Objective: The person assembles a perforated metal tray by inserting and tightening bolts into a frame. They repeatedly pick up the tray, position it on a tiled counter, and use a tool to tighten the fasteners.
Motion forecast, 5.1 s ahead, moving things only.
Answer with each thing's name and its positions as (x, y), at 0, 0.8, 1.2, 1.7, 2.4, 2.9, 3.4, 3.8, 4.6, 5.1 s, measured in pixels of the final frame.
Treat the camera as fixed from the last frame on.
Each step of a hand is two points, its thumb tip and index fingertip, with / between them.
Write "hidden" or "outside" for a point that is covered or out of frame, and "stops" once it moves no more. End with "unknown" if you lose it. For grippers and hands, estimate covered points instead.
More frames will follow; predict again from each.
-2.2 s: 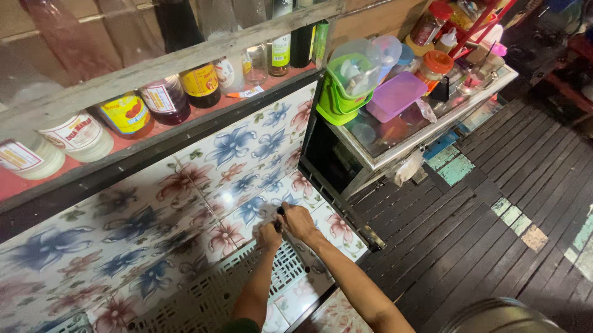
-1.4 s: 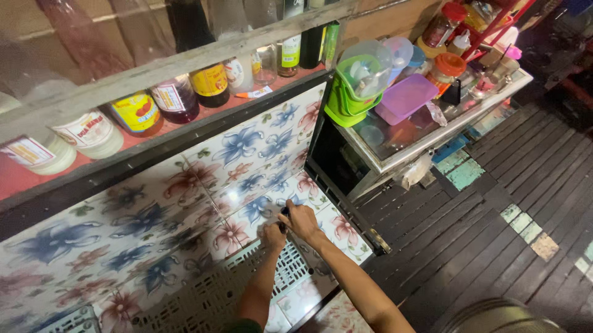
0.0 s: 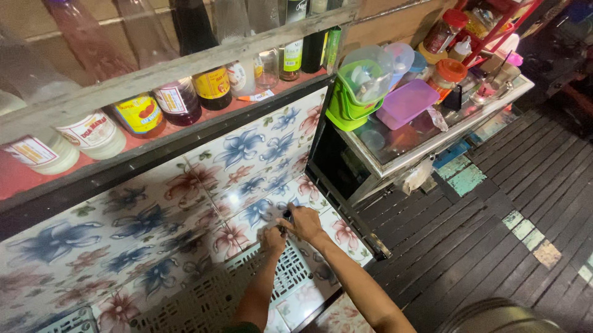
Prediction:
left hand: (287, 232)/(283, 227) (289, 232)/(284, 228) (290, 232)/(284, 227) (290, 234)/(284, 229) (291, 235)/(284, 228) (289, 230)/(286, 228) (290, 269)/(282, 245) (252, 308)/(237, 288) outside outside
right hand: (279, 218)/(289, 210) (280, 219)/(287, 209) (280, 220)/(289, 211) (278, 221)/(291, 213) (282, 225)/(289, 213) (281, 221)/(286, 215) (283, 247)/(292, 230) (255, 279)/(263, 258) outside outside

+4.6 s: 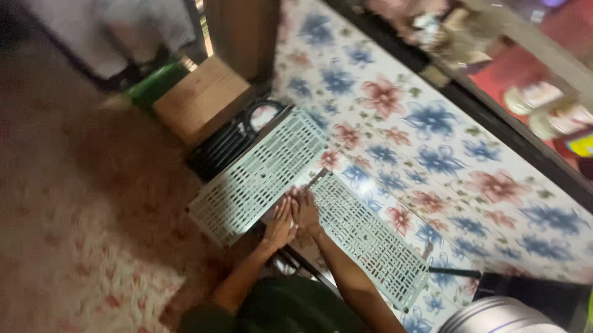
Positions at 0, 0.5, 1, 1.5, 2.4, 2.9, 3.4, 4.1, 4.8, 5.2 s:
black plastic tube: hidden hidden hidden (219, 152) (213, 146) (337, 224) (345, 234) (368, 211) (358, 196) (350, 194)
left hand: (298, 224)/(290, 199) (251, 213)/(233, 200) (231, 181)/(211, 170) (213, 164)/(204, 165) (205, 161)/(192, 158) (320, 223)/(318, 202) (328, 242)/(326, 216) (351, 216)/(351, 191) (341, 198)/(336, 175) (336, 193)/(327, 173)
right hand: (290, 202)/(296, 190) (248, 202)/(249, 186) (227, 164)/(228, 150) (230, 140)/(235, 126) (232, 133)/(241, 124) (347, 236)/(360, 236) (353, 244)/(370, 241) (380, 223)/(392, 222) (369, 207)/(382, 210) (361, 204)/(374, 206)

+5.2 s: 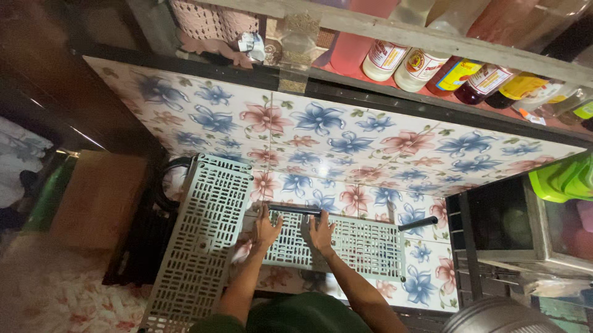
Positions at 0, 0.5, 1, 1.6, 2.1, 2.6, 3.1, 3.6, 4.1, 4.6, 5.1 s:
black plastic tube: (295, 209) (292, 209) (268, 209) stops
left hand: (282, 215)/(264, 201) (273, 217)/(265, 203) (275, 213)/(268, 204) (273, 205)/(262, 212) (272, 207)/(264, 209) (269, 207)/(262, 207) (266, 208)/(257, 208) (260, 206)/(257, 208) (262, 204)/(260, 207) (269, 209)/(262, 209) (264, 209)/(260, 210)
right hand: (309, 212)/(323, 204) (306, 219)/(319, 206) (270, 220)/(276, 197) (265, 203)/(259, 189) (261, 205)/(261, 187) (262, 205)/(261, 187) (263, 203)/(267, 189) (262, 201)/(269, 192) stops

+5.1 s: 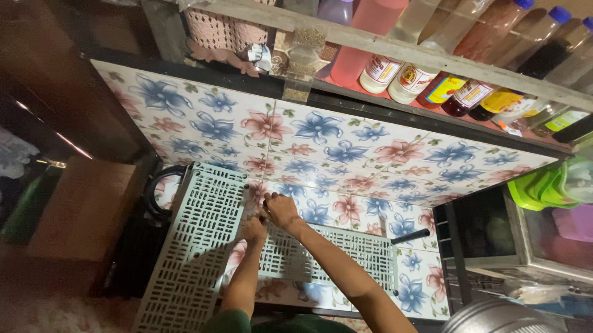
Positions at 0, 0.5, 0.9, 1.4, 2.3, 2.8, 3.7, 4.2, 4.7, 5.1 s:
right hand: (262, 208)/(270, 200) (261, 206)/(268, 197) (263, 208)/(269, 201) (266, 211)/(268, 202) (261, 208)/(270, 201) (262, 208)/(268, 199) (260, 207)/(269, 198) (262, 208)/(268, 200) (264, 208)/(267, 198) (257, 222)/(272, 195)

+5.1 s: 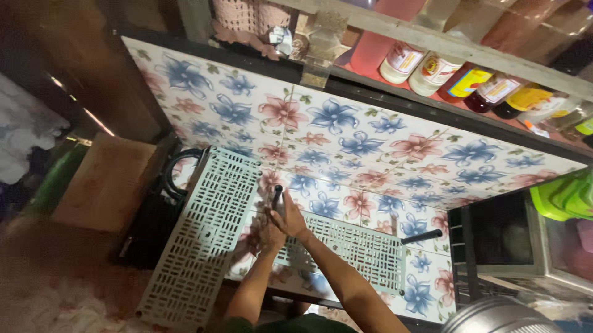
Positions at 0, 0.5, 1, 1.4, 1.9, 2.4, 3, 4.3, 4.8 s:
left hand: (283, 218)/(269, 207) (286, 243)/(273, 222) (279, 289)/(269, 261) (260, 291)/(244, 266) (203, 296)/(183, 288) (178, 280)/(152, 268) (153, 261)/(148, 269) (144, 245)/(150, 248) (140, 244)/(129, 251)
right hand: (271, 212)/(288, 188) (270, 235)/(275, 221) (263, 277)/(269, 258) (242, 277)/(242, 255) (195, 294)/(191, 273) (160, 270)/(158, 251) (143, 244)/(156, 235) (148, 214)/(158, 200) (150, 215)/(157, 204)

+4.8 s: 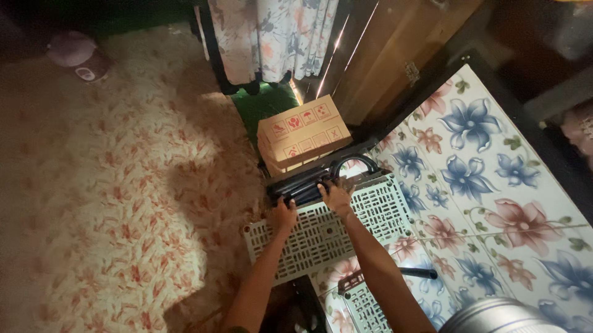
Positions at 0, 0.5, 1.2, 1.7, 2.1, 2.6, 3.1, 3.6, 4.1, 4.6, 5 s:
black plastic tube: (304, 195) (304, 197) (341, 229) outside outside outside outside outside outside outside outside
left hand: (294, 197)/(281, 193) (288, 201)/(280, 196) (317, 230)/(301, 214) (387, 327)/(384, 295) outside/(372, 307) outside/(368, 318) outside/(372, 312) (363, 330)/(367, 307) (352, 325)/(349, 315) (359, 325)/(357, 310) (371, 329)/(375, 311)
right hand: (319, 185)/(325, 180) (318, 185)/(326, 180) (374, 230)/(375, 233) outside outside outside outside outside outside outside outside

